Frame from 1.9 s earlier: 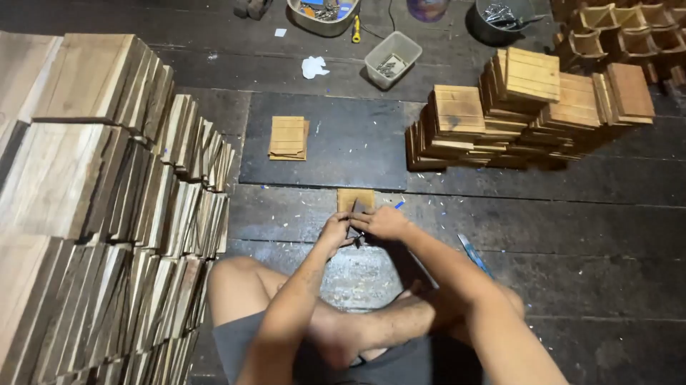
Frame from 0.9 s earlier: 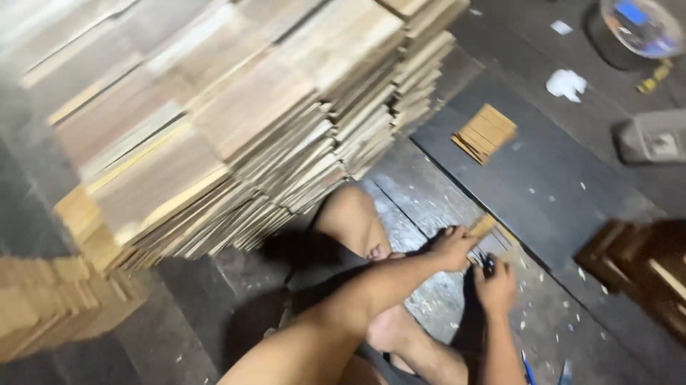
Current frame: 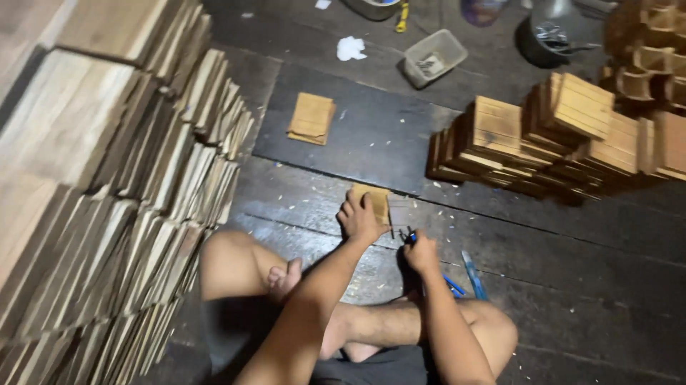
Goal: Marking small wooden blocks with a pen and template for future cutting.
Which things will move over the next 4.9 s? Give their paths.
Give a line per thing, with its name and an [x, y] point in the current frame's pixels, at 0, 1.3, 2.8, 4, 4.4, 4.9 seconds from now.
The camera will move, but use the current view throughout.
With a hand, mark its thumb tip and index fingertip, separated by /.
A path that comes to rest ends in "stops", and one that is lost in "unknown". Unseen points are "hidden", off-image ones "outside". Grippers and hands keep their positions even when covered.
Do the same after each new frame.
yellow-brown square wooden block: [370, 206] [317, 122] [373, 214] stops
clear plastic template with lines: [402, 216] [398, 220] [395, 230] [372, 211] stops
blue pencil: [412, 237] [412, 229] [409, 243] [383, 223] [386, 224] [421, 221]
left hand: [389, 229]/[367, 194] [338, 148]/[314, 115] [383, 245]/[371, 212] [367, 235]/[369, 207] [368, 237]/[374, 213] [371, 225]/[375, 210]
right hand: [407, 245]/[412, 236] [398, 244]/[412, 226] [391, 249]/[403, 246] [370, 228]/[382, 216] [374, 230]/[383, 220] [414, 212]/[411, 219]

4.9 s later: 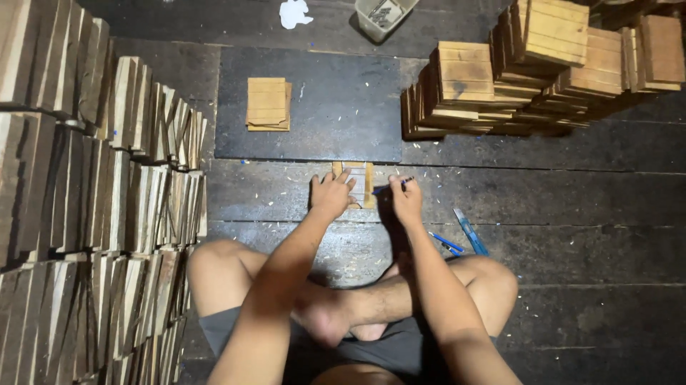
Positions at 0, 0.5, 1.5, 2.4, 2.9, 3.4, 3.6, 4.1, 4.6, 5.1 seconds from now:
blue pencil: [403, 184] [377, 180] [368, 176] [358, 146] [372, 221] [363, 225] [364, 221] [372, 217] [367, 222] [379, 181]
left hand: [354, 198]/[355, 181] [352, 197]/[353, 183] [380, 196]/[371, 182] [375, 215]/[373, 209] [348, 197]/[358, 188] [347, 196]/[357, 190] [345, 195]/[357, 188] [347, 197]/[358, 192] [349, 191]/[361, 190] [356, 194]/[359, 195]
right hand: [393, 177]/[392, 184] [372, 177]/[381, 183] [364, 175]/[371, 173] [347, 153]/[352, 150] [367, 218]/[375, 221] [359, 222]/[369, 229] [360, 218]/[370, 224] [366, 211]/[374, 218] [361, 221]/[369, 226] [375, 178]/[383, 181]

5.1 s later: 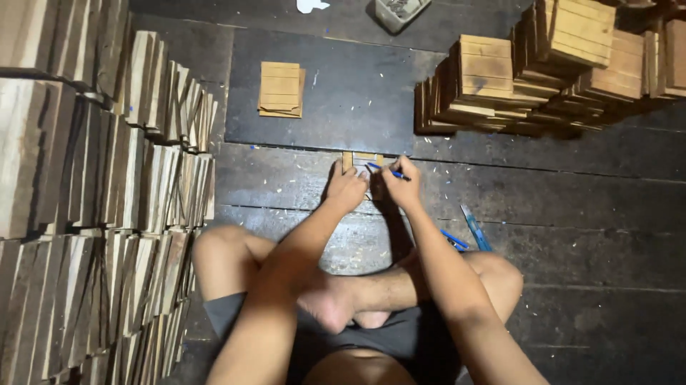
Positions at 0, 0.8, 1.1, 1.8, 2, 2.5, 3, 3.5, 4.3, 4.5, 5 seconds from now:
yellow-brown square wooden block: [362, 175] [362, 175] [362, 175] [362, 175] [362, 175] [362, 175] [367, 176] [376, 187] [304, 111] [280, 80] [280, 76]
clear plastic template with lines: [363, 174] [363, 174] [363, 174] [363, 174] [363, 174] [360, 192] [382, 225] stops
blue pencil: [389, 171] [384, 145] [388, 133] [378, 138] [379, 136] [425, 173] [452, 201] [451, 207] [486, 214] [573, 205] outside
left hand: [364, 184]/[367, 185] [368, 184]/[367, 183] [368, 183]/[366, 184] [366, 182]/[367, 184] [367, 183]/[367, 185] [370, 215]/[375, 213] [387, 189]/[352, 153] [372, 174]/[371, 164] [290, 93]/[275, 84] [266, 58]/[257, 47] [309, 98]/[263, 71]
right hand: [385, 168]/[393, 172] [377, 144]/[384, 143] [378, 141]/[384, 138] [371, 147]/[376, 144] [368, 143]/[376, 140] [421, 166]/[424, 164] [445, 195]/[449, 190] [445, 197]/[442, 189] [487, 196]/[474, 189] [568, 185]/[555, 177] [654, 105]/outside

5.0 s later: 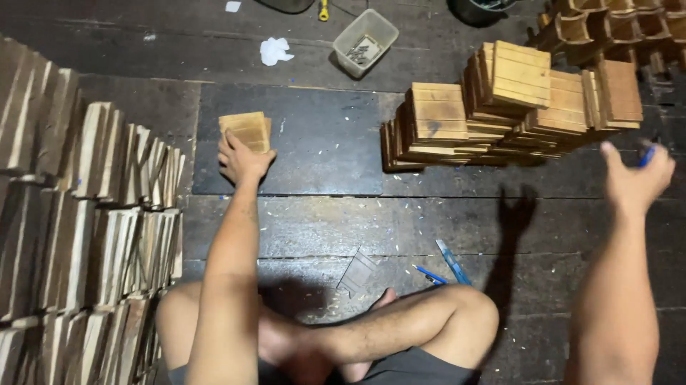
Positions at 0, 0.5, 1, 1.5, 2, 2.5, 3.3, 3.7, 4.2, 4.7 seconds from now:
blue pencil: [647, 156] [641, 113] [645, 187] [351, 245] [421, 250] [401, 282] [343, 305] [347, 295] [357, 310] [355, 332]
reddish-brown rectangular wooden block: [621, 91] [622, 93] [649, 145] [340, 231] [324, 221] [322, 231] stops
light blue utility knife: [453, 263] [453, 263] [453, 263] [453, 263] [453, 263] [453, 263] [440, 255] [391, 292] [378, 319] [371, 336]
left hand: [274, 153]/[226, 131] [369, 281]/[373, 239] [363, 288]/[382, 265] [343, 220]/[323, 221] [321, 226]/[311, 206] [394, 290]/[398, 279] [346, 294]/[349, 269] [350, 293]/[354, 269] [357, 316]/[360, 291] [359, 338]/[359, 326]
right hand: [608, 145]/[642, 143] [602, 112]/[631, 119] [655, 162]/[649, 165] [327, 252]/[347, 233] [435, 233]/[411, 230] [417, 269]/[394, 273] [435, 258]/[443, 250] [380, 298]/[387, 285] [375, 325]/[376, 289] [370, 342]/[364, 312]

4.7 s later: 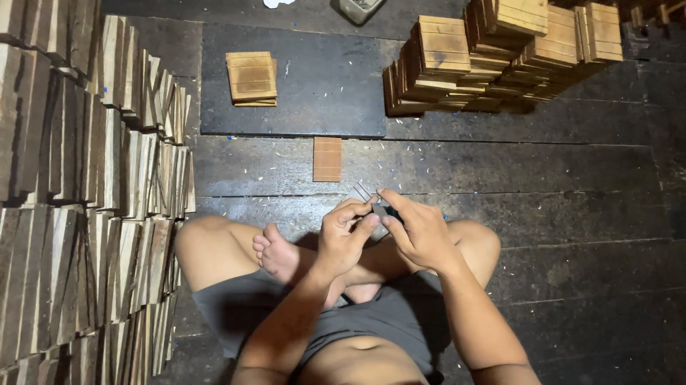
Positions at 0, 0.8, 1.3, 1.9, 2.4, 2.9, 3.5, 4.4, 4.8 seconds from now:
blue pencil: [372, 213] [365, 219] [364, 216] [369, 222] [367, 218] [371, 221] [371, 223] [371, 223] [371, 231]
light blue utility knife: [388, 212] [381, 209] [408, 201] [388, 215] [384, 209] [393, 216] [394, 215] [390, 214] [405, 201]
left hand: [377, 216]/[375, 208] [370, 209]/[370, 210] [372, 208]/[371, 202] [378, 221]/[377, 212] [374, 214]/[372, 209] [377, 221]/[378, 203] [380, 216]/[380, 213] [382, 219]/[380, 212] [390, 220]/[386, 218]
right hand: [386, 219]/[381, 194] [378, 214]/[374, 193] [399, 204]/[400, 174] [386, 221]/[380, 193] [380, 216]/[375, 193] [390, 223]/[384, 193] [392, 213]/[387, 196] [388, 221]/[381, 195] [402, 201]/[394, 183]

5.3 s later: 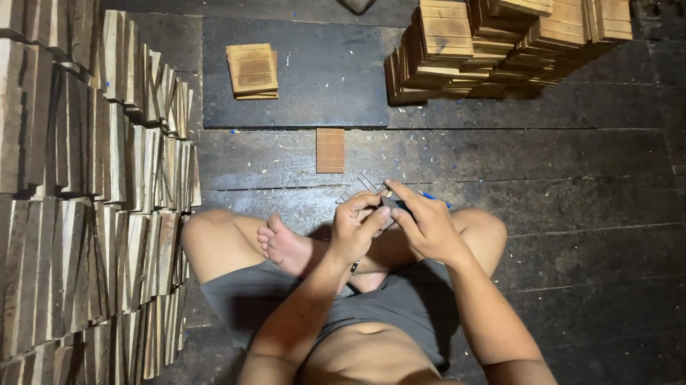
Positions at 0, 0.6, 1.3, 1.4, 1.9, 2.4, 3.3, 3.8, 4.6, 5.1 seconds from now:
blue pencil: [369, 230] [375, 218] [369, 231] [369, 231] [365, 230] [372, 233] stops
light blue utility knife: [396, 204] [409, 185] [397, 204] [397, 204] [394, 199] [398, 206] [406, 191] [395, 206] [397, 197] [399, 206]
right hand: [395, 211]/[386, 183] [406, 187]/[397, 164] [395, 210]/[389, 182] [394, 210]/[388, 183] [391, 203]/[382, 183] [395, 212]/[390, 183] [406, 191]/[395, 172] [393, 212]/[387, 184] [396, 198]/[387, 183] [393, 213]/[386, 184]

